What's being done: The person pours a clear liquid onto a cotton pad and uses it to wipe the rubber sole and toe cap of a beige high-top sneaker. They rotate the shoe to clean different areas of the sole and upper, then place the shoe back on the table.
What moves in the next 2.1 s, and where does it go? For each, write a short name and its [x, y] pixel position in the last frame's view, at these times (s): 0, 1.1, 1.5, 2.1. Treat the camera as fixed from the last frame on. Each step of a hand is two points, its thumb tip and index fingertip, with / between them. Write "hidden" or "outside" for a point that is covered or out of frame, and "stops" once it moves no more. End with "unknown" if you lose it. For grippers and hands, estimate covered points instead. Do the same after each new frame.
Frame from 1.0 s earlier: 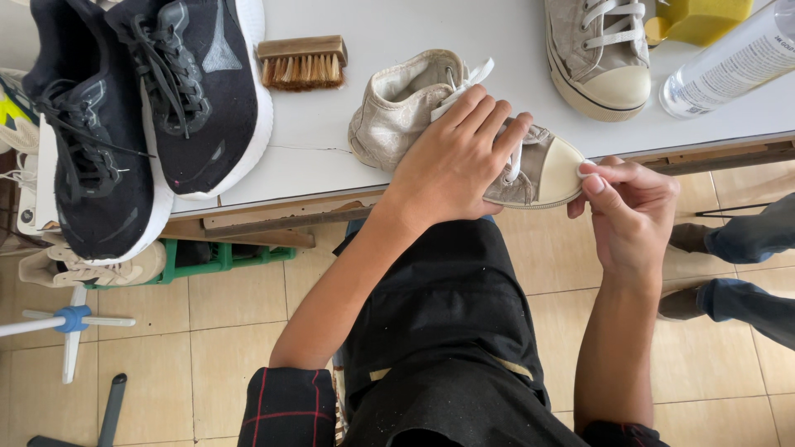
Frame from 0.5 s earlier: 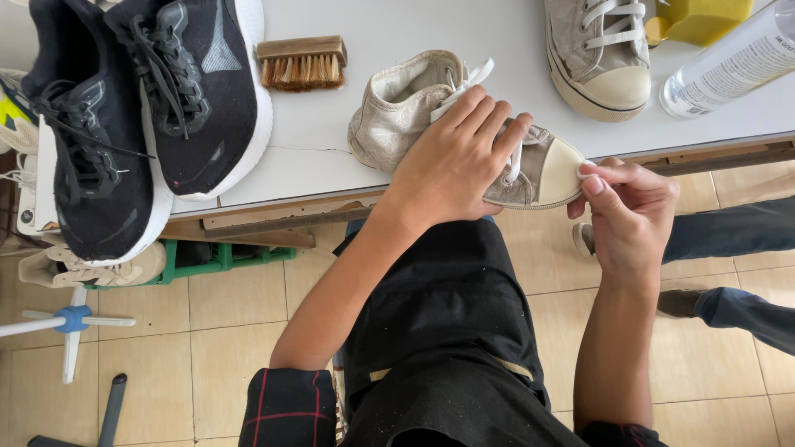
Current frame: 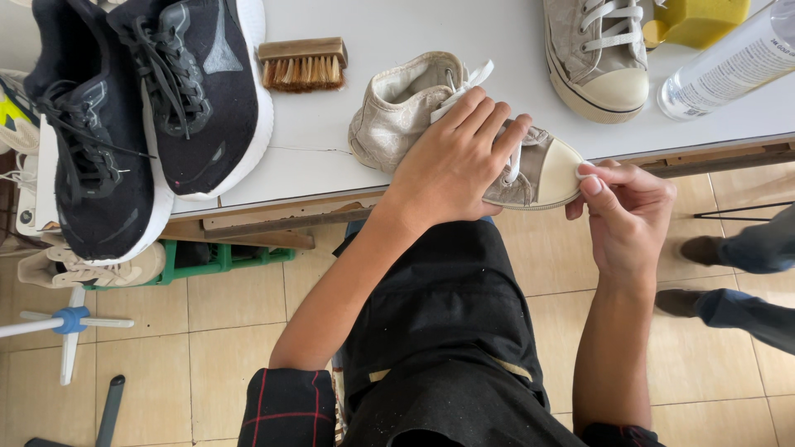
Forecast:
small white cotton pad: [583, 171] [567, 199] [547, 208] [574, 194]
right hand: [586, 182]/[583, 173] [547, 203]/[561, 200] [522, 207]/[535, 211] [559, 199]/[573, 198]

